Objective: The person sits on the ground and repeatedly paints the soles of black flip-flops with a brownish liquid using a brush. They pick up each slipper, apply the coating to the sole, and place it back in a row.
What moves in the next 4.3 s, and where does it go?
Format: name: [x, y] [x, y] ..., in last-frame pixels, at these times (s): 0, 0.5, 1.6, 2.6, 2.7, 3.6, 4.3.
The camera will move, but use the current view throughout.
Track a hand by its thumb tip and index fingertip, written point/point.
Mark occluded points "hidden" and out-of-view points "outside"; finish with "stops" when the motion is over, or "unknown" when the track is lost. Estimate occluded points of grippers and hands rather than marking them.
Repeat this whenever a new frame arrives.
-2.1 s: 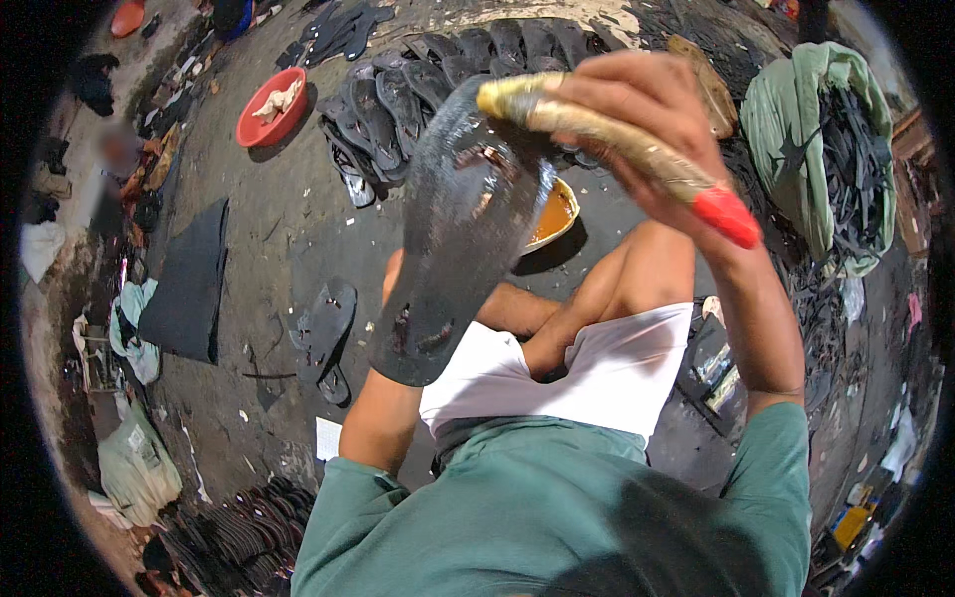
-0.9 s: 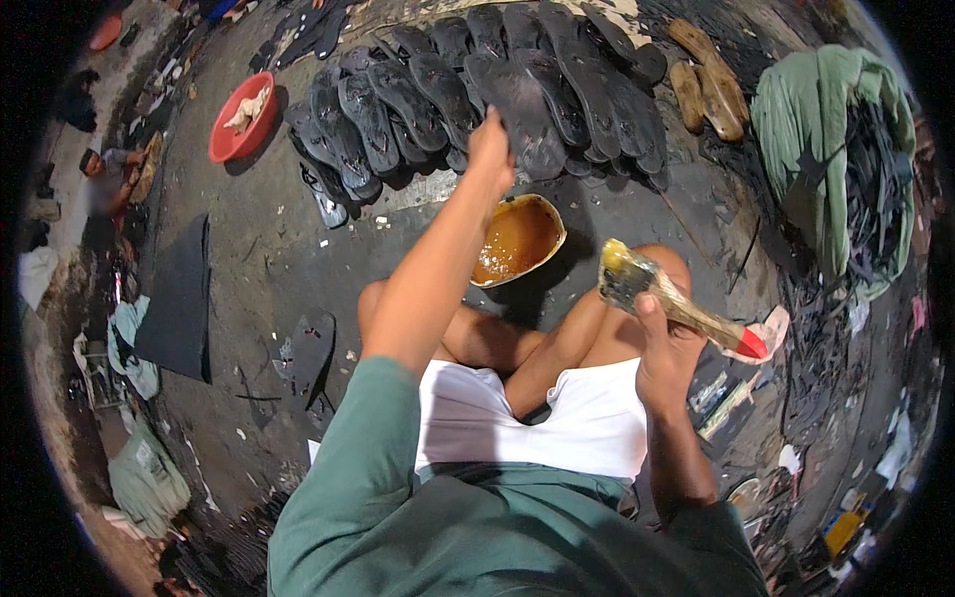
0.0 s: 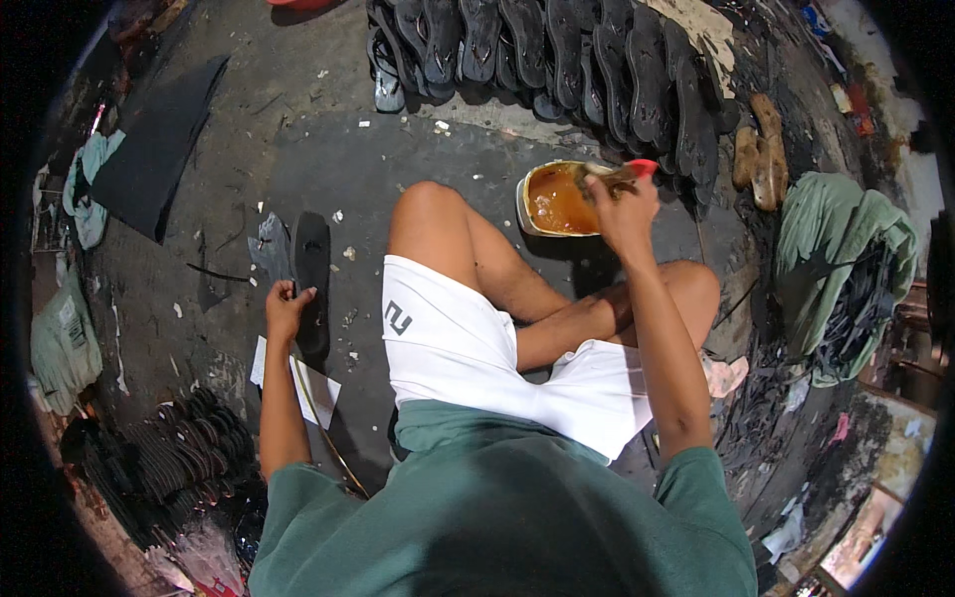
wooden paintbrush with red tip: [612, 178] [588, 238] [659, 274] [753, 263] [773, 246] [765, 289] [573, 393]
black flip-flop: [310, 281] [411, 246] [557, 293] [561, 286] [562, 276] [584, 273] [574, 271]
left hand: [311, 295]/[294, 292] [413, 282]/[400, 250] [518, 253]/[555, 223] [478, 244]/[545, 248] [472, 249]/[538, 248] [473, 220]/[567, 229] [520, 217]/[587, 223]
right hand: [592, 184]/[610, 173] [592, 254]/[595, 240] [630, 256]/[638, 216] [706, 255]/[715, 229] [730, 228]/[737, 204] [713, 290]/[720, 266] [560, 378]/[558, 339]

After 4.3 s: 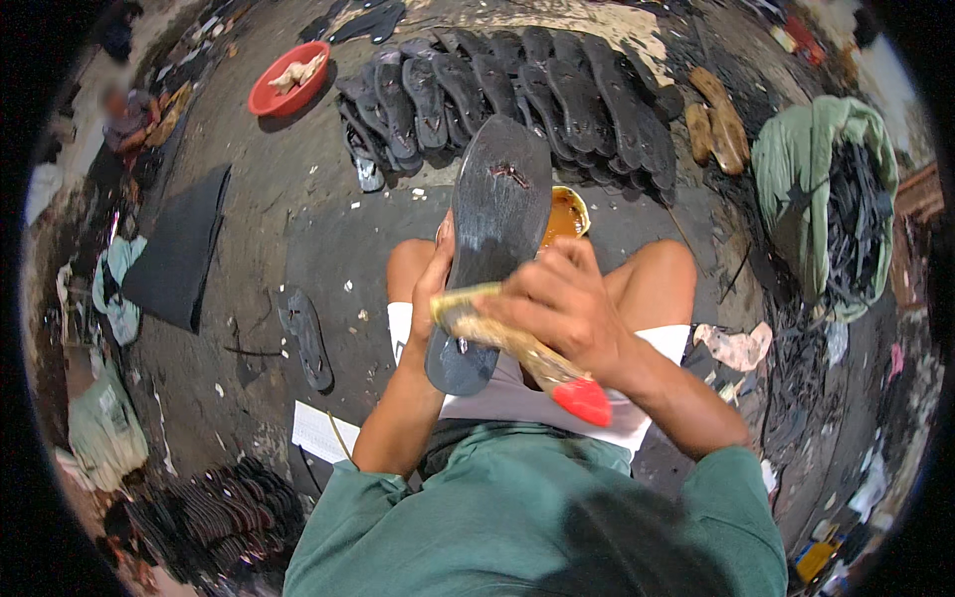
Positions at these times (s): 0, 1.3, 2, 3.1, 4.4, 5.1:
wooden paintbrush with red tip: [518, 348] [584, 215] [578, 186] [544, 379] [596, 313] [634, 250]
black flip-flop: [489, 251] [423, 209] [496, 205] [485, 210] [466, 200] [465, 154]
left hand: [447, 228]/[499, 218] [383, 186]/[421, 165] [452, 171]/[501, 155] [441, 175]/[491, 163] [428, 174]/[473, 162] [439, 149]/[464, 152]
right hand: [506, 339]/[487, 301] [565, 230]/[577, 230] [540, 199]/[535, 184] [510, 357]/[492, 335] [541, 332]/[530, 298] [603, 248]/[600, 251]

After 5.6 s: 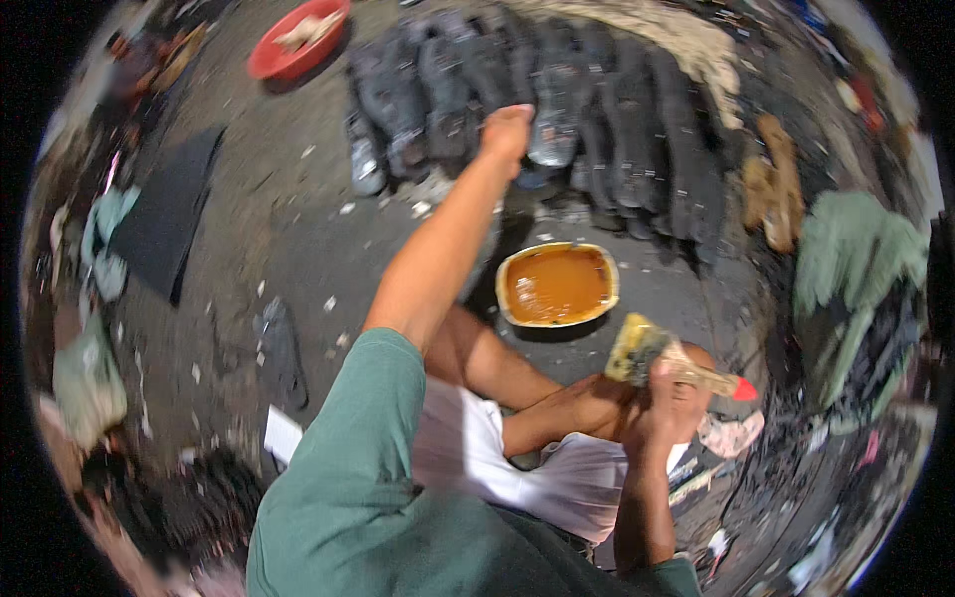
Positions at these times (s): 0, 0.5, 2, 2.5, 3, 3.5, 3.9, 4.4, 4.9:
wooden paintbrush with red tip: [679, 366] [594, 252] [737, 358] [600, 472] [713, 406] [780, 465] [574, 508] [581, 528] [674, 498]
black flip-flop: [555, 112] [583, 107] stops
black flip-flop: [281, 352] [284, 345] [544, 412] [534, 465] [529, 473] [527, 467] [520, 459] [525, 456] [584, 467]
left hand: [530, 107]/[533, 109] [301, 363]/[281, 361] [484, 360]/[521, 306] [480, 411]/[515, 357] [453, 407]/[503, 377] [432, 392]/[482, 358] [436, 345]/[509, 343] [442, 304]/[513, 283] [516, 315]/[586, 304]
right hand: [665, 362]/[669, 344] [575, 262]/[603, 240] [707, 357]/[683, 306] [534, 487]/[538, 460] [649, 414]/[666, 367] [730, 435]/[778, 407] [524, 506]/[515, 494] [539, 516]/[530, 509] [637, 461]/[648, 449]

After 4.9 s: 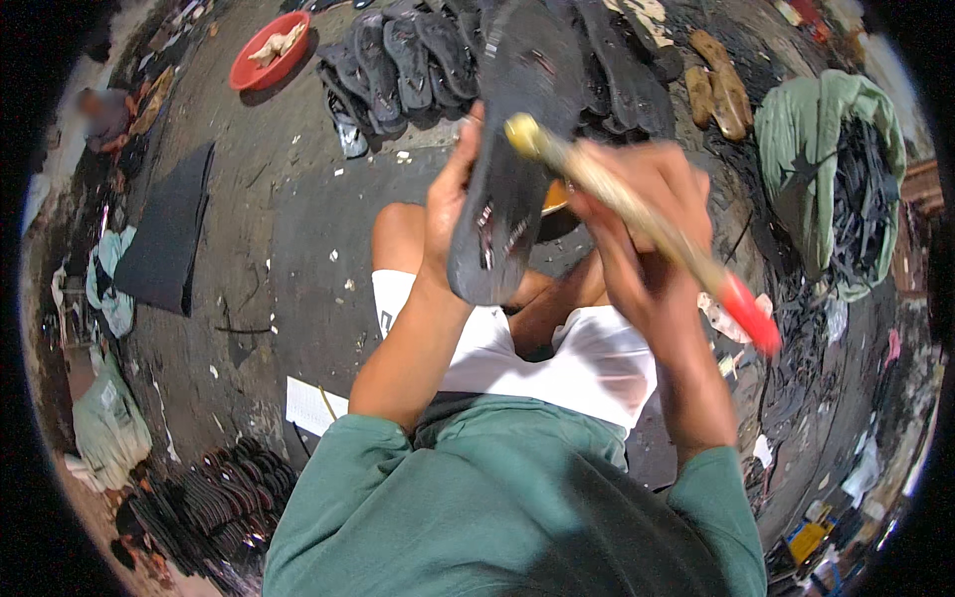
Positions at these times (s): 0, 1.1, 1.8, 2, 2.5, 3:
wooden paintbrush with red tip: [642, 224] [566, 277] [677, 83] [628, 148] [667, 172] [725, 165]
black flip-flop: [515, 152] [498, 138] [507, 230] [478, 240] [482, 248] [492, 209]
left hand: [462, 131]/[507, 108] [453, 122]/[486, 98] [459, 222]/[491, 194] [430, 221]/[464, 189] [420, 226]/[462, 197] [436, 203]/[465, 167]
right hand: [587, 194]/[582, 165] [526, 287]/[526, 234] [623, 84]/[600, 35] [612, 146]/[578, 87] [647, 172]/[613, 104] [667, 162]/[662, 132]

